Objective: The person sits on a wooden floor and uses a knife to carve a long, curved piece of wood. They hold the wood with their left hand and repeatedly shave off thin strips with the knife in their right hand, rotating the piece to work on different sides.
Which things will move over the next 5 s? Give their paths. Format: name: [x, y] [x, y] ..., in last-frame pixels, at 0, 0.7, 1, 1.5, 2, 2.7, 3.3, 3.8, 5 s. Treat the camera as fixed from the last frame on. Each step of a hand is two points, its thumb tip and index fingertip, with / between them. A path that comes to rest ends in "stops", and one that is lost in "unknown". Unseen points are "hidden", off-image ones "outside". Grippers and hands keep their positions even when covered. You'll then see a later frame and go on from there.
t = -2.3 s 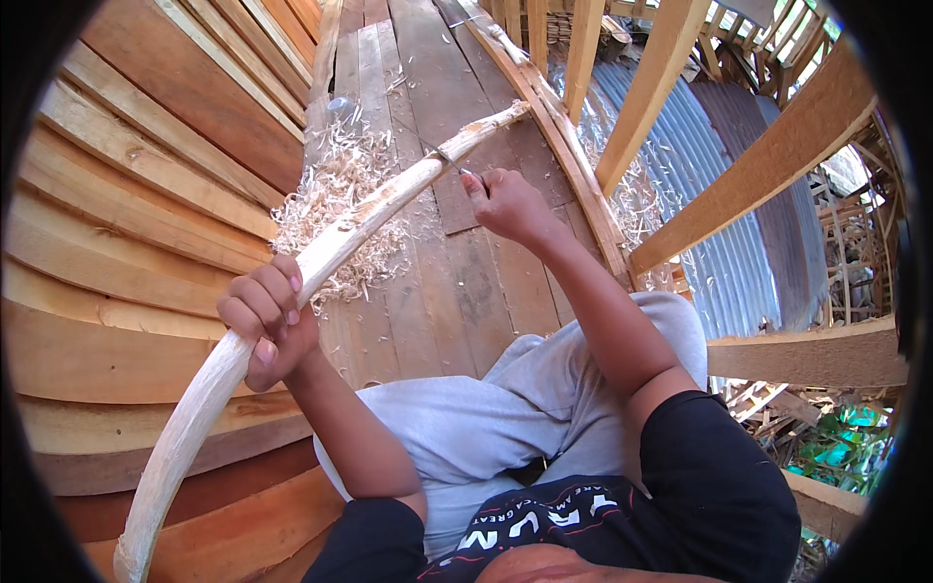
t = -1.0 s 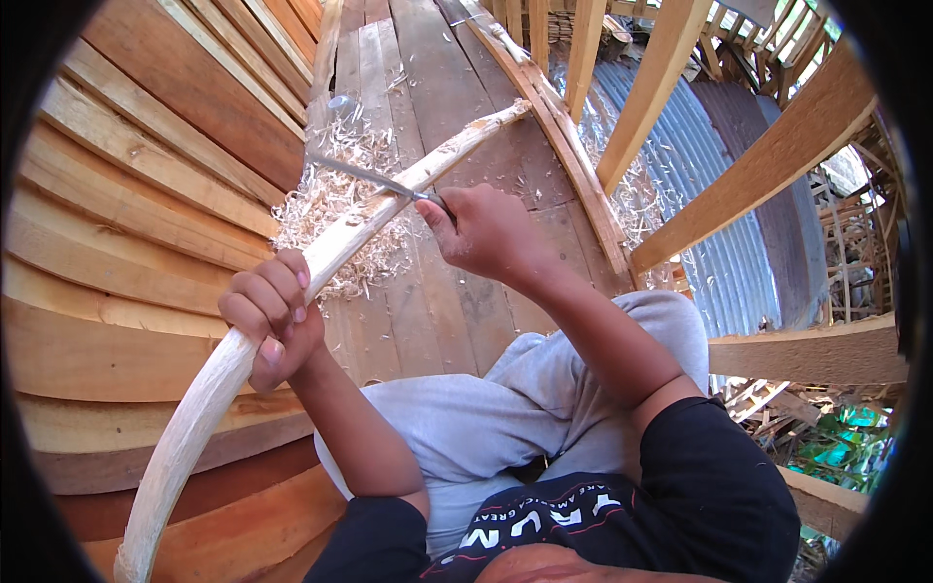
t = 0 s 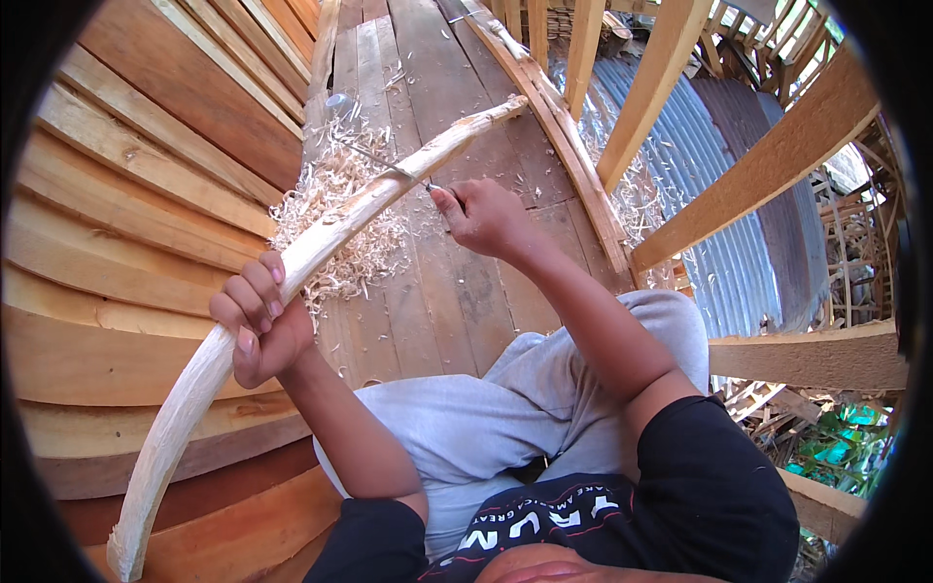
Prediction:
long curved pale wooden stick: [324, 239] [330, 244] [342, 222] [338, 226] [338, 234] [325, 234] [339, 227] stops
thin-bladed carving knife: [405, 173] [378, 205] [401, 173] [383, 198] [367, 205] [365, 212] [387, 189] [453, 143] [395, 170]
left hand: [250, 343]/[244, 335] [271, 343]/[262, 336] [296, 303]/[287, 300] [283, 297]/[277, 298] [293, 304]/[286, 303] [268, 294]/[269, 294] [283, 296]/[281, 295] [291, 297]/[285, 295] [295, 303]/[285, 301]
right hand: [438, 196]/[465, 217] [408, 221]/[438, 242] [435, 194]/[455, 213] [418, 211]/[445, 227] [406, 221]/[436, 237] [405, 234]/[435, 243] [412, 211]/[439, 218] [463, 173]/[479, 192] [430, 191]/[455, 212]

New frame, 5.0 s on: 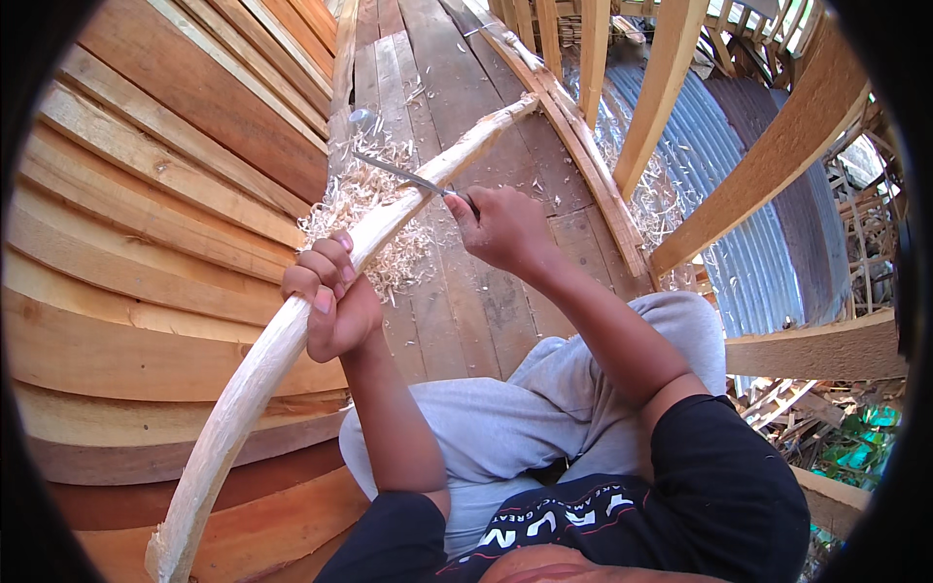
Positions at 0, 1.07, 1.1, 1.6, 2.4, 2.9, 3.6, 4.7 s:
long curved pale wooden stick: [370, 233] [371, 239] [369, 240] [364, 242] [347, 244] [367, 233] [390, 223] [409, 229]
thin-bladed carving knife: [420, 181] [450, 165] [438, 173] [463, 166] [415, 198] [509, 149] [559, 110] [577, 146]
left hand: [327, 303]/[317, 302] [328, 313]/[317, 311] [328, 315]/[316, 313] [313, 315]/[306, 314] [290, 306]/[291, 309] [306, 294]/[304, 297] [265, 361]/[268, 349] [440, 235]/[433, 206]
right hand: [453, 201]/[478, 220] [474, 189]/[495, 210] [468, 193]/[489, 212] [479, 178]/[496, 201] [447, 213]/[473, 229] [523, 169]/[532, 193] [538, 122]/[524, 160] [549, 162]/[555, 185]

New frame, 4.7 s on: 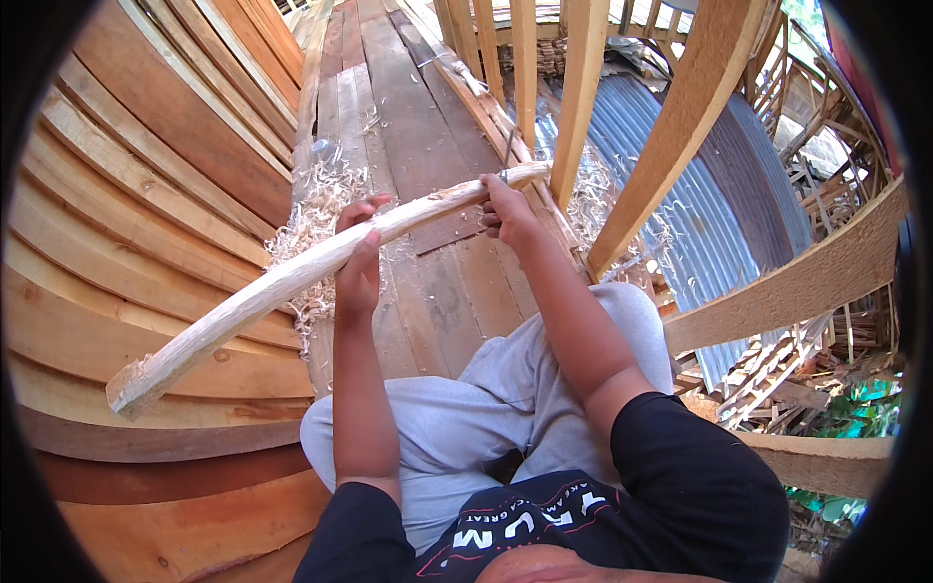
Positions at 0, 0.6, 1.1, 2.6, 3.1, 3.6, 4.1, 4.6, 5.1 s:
long curved pale wooden stick: [354, 240] [382, 264] [414, 251] [426, 249] [402, 244] [353, 248] [303, 288] [298, 284] [264, 249]
thin-bladed carving knife: [506, 160] [519, 160] [508, 185] [488, 180] [506, 168] [501, 146] [450, 142] [449, 158] [405, 147]
left hand: [374, 239]/[370, 216] [409, 261]/[408, 245] [446, 284]/[444, 282] [381, 280]/[394, 280] [386, 265]/[382, 260] [287, 293]/[290, 281] [167, 427]/[186, 428] [170, 416]/[188, 422] [128, 334]/[153, 351]
right hand: [481, 177]/[487, 197] [494, 175]/[493, 191] [487, 189]/[485, 206] [477, 184]/[483, 203] [486, 171]/[490, 195] [480, 159]/[480, 187] [440, 164]/[454, 208] [451, 163]/[451, 203] [425, 175]/[433, 176]

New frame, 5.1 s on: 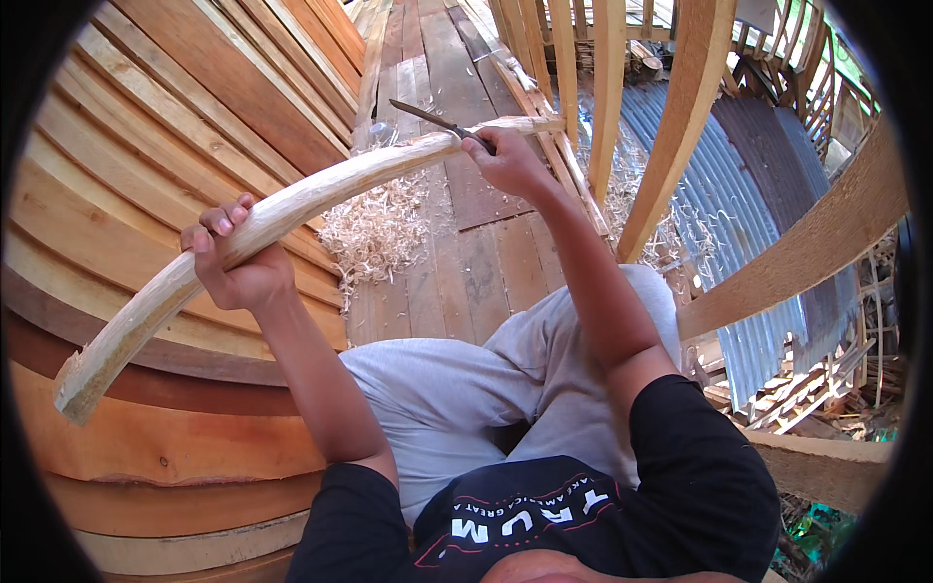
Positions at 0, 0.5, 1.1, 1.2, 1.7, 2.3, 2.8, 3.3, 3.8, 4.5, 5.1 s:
long curved pale wooden stick: [318, 191] [313, 164] [364, 185] [359, 186] [348, 210] [338, 210] [338, 199] [338, 217] [353, 201] [376, 195] [359, 193]
thin-bladed carving knife: [448, 125] [461, 132] [463, 135] [462, 141] [427, 162] [424, 172] [425, 167] [461, 134] [492, 126] [497, 124] [481, 128]
left hand: [196, 231]/[213, 250] [189, 197]/[205, 218] [283, 237]/[291, 249] [273, 242]/[282, 252] [196, 308]/[215, 307] [230, 288]/[243, 291] [230, 269]/[241, 278] [206, 305]/[215, 305] [215, 285]/[233, 282] [288, 236]/[305, 246] [226, 259]/[238, 263]
right hand: [464, 149]/[472, 152] [474, 151]/[479, 150] [499, 138]/[502, 164] [492, 139]/[497, 166] [451, 162]/[477, 182] [458, 159]/[469, 186] [456, 155]/[468, 181] [467, 134]/[484, 172] [476, 138]/[478, 167] [485, 129]/[485, 157] [464, 140]/[468, 168]

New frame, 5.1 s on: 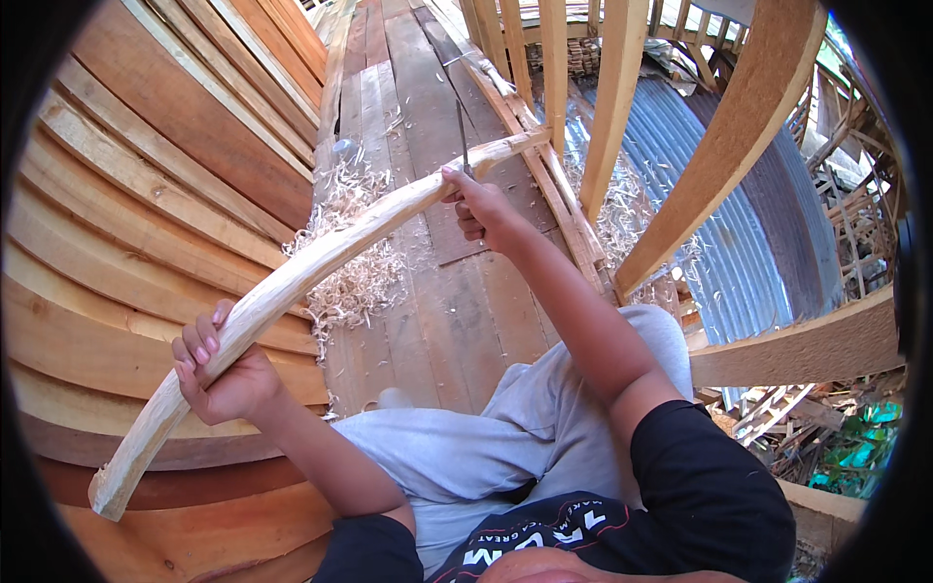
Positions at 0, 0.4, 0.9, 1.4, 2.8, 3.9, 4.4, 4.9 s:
long curved pale wooden stick: [325, 255] [318, 265] [315, 273] [327, 265] [325, 264] [335, 263] [327, 270] [330, 276]
thin-bladed carving knife: [465, 153] [449, 164] [407, 199] [408, 196] [420, 185] [430, 184] [447, 187] [394, 205]
left hand: [178, 366]/[193, 365] [208, 338]/[229, 340] [234, 334]/[251, 352] [227, 325]/[245, 347] [232, 331]/[248, 347] [247, 354]/[255, 359] [246, 359]/[251, 360] [252, 371]/[257, 370]
right hand: [446, 169]/[450, 200] [452, 175]/[459, 209] [449, 192]/[458, 219] [449, 190]/[459, 222] [457, 183]/[472, 216] [467, 174]/[474, 207] [474, 186]/[477, 211] [446, 188]/[459, 215]

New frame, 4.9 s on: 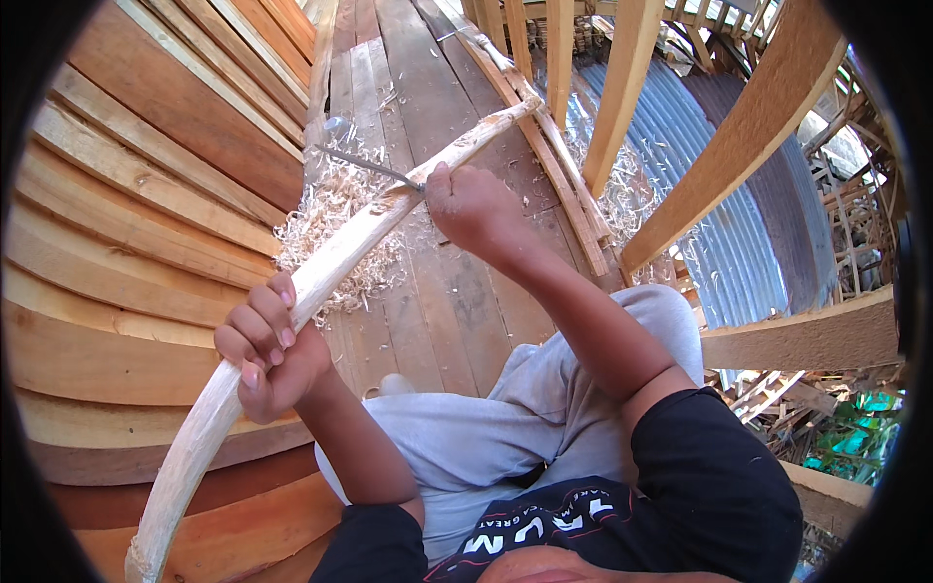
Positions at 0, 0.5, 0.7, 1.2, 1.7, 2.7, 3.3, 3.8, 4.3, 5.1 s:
long curved pale wooden stick: [335, 255] [336, 243] [321, 255] [323, 248] [301, 266] [323, 257] [331, 243] [329, 245] [322, 262] [325, 265]
thin-bladed carving knife: [398, 176] [484, 140] [405, 185] [530, 130] [465, 160] [412, 152] [435, 142] [444, 146] [379, 188] [392, 179]
left hand: [251, 369]/[256, 366] [229, 355]/[239, 356] [222, 359]/[234, 363] [214, 350]/[229, 353] [208, 364]/[221, 368] [195, 332]/[214, 350] [219, 314]/[231, 332] [206, 330]/[222, 341] [222, 334]/[242, 342] [224, 338]/[248, 352]
right hand: [456, 158]/[467, 187] [510, 146]/[512, 175] [456, 163]/[467, 195] [547, 142]/[549, 167] [489, 155]/[501, 179] [433, 161]/[454, 200] [456, 150]/[478, 183] [460, 147]/[479, 182] [433, 176]/[443, 212] [456, 173]/[461, 199]

